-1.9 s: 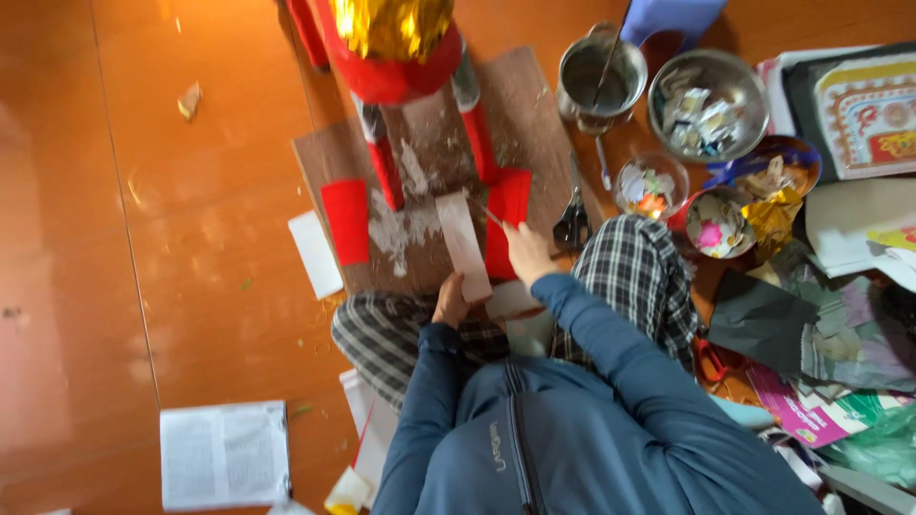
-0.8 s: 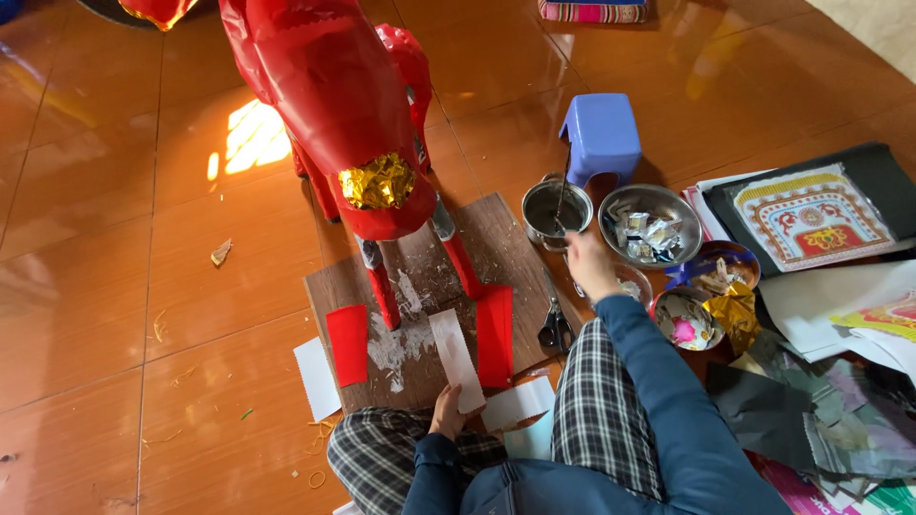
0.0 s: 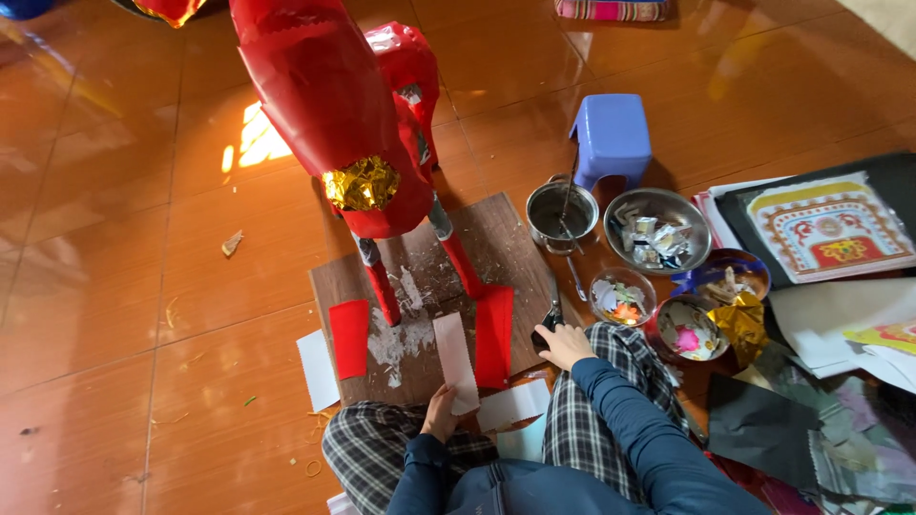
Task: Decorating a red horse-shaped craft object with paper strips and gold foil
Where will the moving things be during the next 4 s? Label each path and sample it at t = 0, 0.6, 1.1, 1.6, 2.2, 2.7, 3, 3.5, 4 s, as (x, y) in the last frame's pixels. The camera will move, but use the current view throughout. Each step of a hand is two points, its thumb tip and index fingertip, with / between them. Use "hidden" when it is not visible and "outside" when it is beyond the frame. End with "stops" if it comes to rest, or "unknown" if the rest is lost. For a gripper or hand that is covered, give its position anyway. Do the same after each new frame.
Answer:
red paper strip with white back: (455, 362) (448, 368) (453, 363) (447, 339) (442, 273) (375, 107) (363, 114) (354, 120) (358, 123)
black scissors: (551, 320) (556, 298) (557, 308) stops
left hand: (456, 382)/(465, 373) (450, 388)/(459, 378) (440, 372)/(459, 367) (431, 347)/(465, 339) (369, 272)/(375, 266) (286, 152)/(284, 142) (297, 149)/(295, 143) (287, 133)/(294, 128) (314, 126)/(324, 122)
right hand: (542, 351)/(538, 326) (542, 327)/(546, 311) (517, 364)/(502, 339) (456, 335)/(455, 337) (490, 259)/(482, 259) (464, 98)/(459, 97) (433, 107)/(417, 107) (406, 114)/(392, 112) (405, 116)/(391, 111)

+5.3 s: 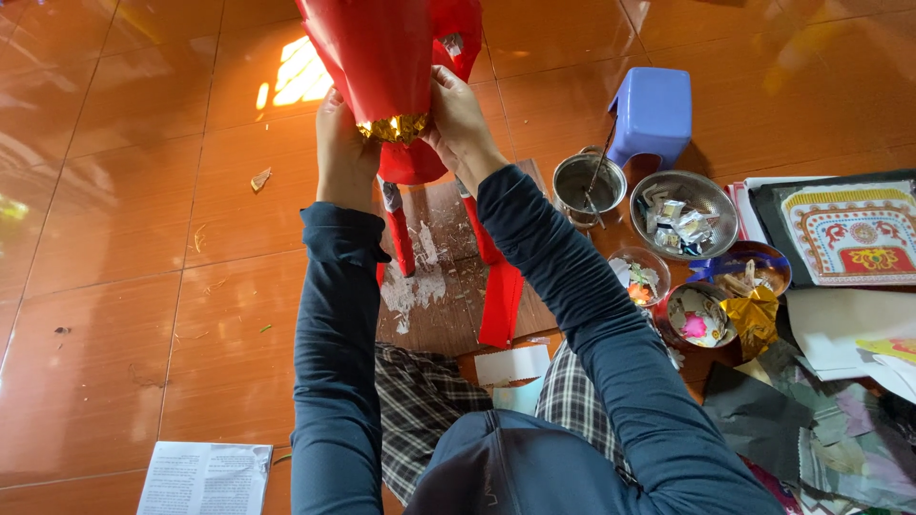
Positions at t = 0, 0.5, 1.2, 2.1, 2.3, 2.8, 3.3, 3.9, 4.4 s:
red paper strip with white back: (389, 86) (391, 95) (392, 68) (394, 78) (398, 76) (397, 79) (391, 79) (406, 86) (409, 78)
red paper horse: (392, 69) (382, 70) (364, 47) (368, 53) (370, 52) (372, 54) (373, 54) (387, 62) (379, 61)
left hand: (363, 82)/(365, 72) (368, 89)/(379, 76) (299, 51)/(346, 26) (334, 66)/(369, 43) (356, 62)/(361, 35) (347, 70)/(365, 45) (370, 89)/(363, 56) (383, 88)/(379, 62) (394, 89)/(397, 62)
right hand: (423, 71)/(409, 74) (416, 86)/(407, 77) (438, 69)/(443, 19) (421, 91)/(452, 41) (423, 90)/(451, 41) (421, 93)/(448, 43) (422, 97)/(443, 46) (419, 110)/(435, 52) (431, 95)/(444, 45)

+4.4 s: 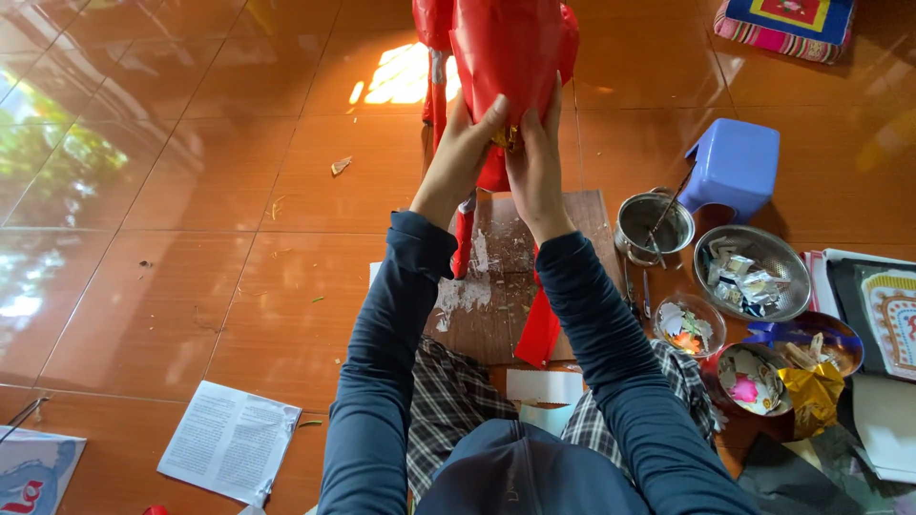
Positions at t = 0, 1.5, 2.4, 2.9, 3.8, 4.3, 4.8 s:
red paper strip with white back: (511, 94) (509, 97) (508, 102) (496, 105) stops
left hand: (497, 102)/(502, 80) (442, 80)/(506, 70) (518, 183)/(514, 136) (510, 162)/(519, 153) (483, 165)/(492, 143) (470, 162)/(478, 167) (485, 186)/(498, 150)
right hand: (530, 113)/(550, 70) (528, 118)/(573, 73) (557, 115)/(549, 77) (546, 114)/(535, 79) stops

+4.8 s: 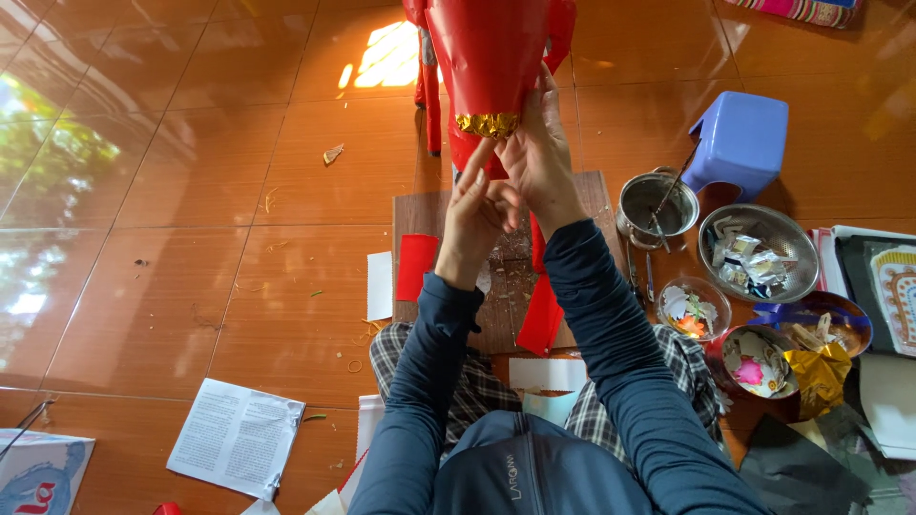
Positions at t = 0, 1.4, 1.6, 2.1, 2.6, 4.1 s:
left hand: (479, 172)/(492, 133) (492, 163)/(479, 128) (499, 166)/(483, 130) (509, 170)/(491, 129) (500, 167)/(495, 124) (503, 161)/(501, 121)
right hand: (536, 99)/(533, 58) (538, 89)/(531, 52) (537, 90)/(530, 54) (546, 84)/(531, 47) (513, 134)/(525, 138) (552, 216)/(545, 208)

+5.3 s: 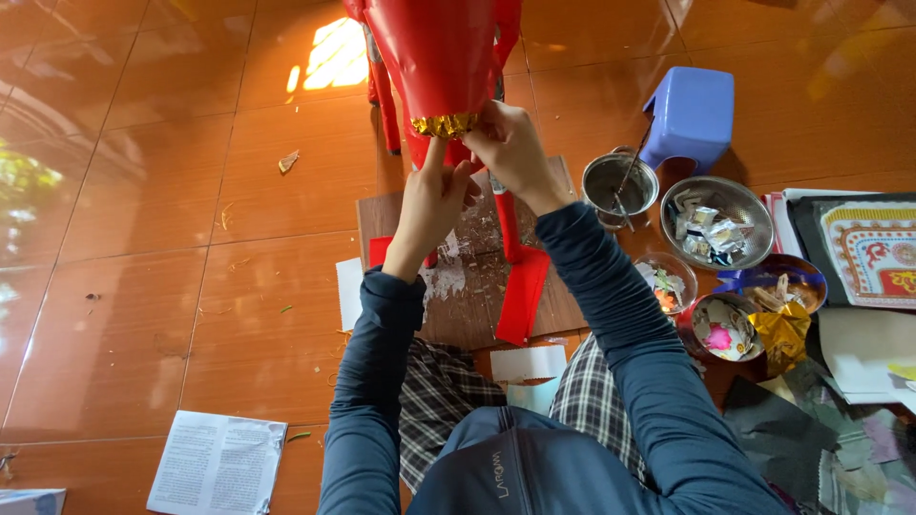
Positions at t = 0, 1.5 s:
red paper strip with white back: (444, 86) (461, 99)
red paper horse: (442, 69) (452, 93)
left hand: (466, 166)/(450, 123) (432, 249)/(429, 227)
right hand: (465, 135)/(467, 143) (511, 223)/(509, 227)

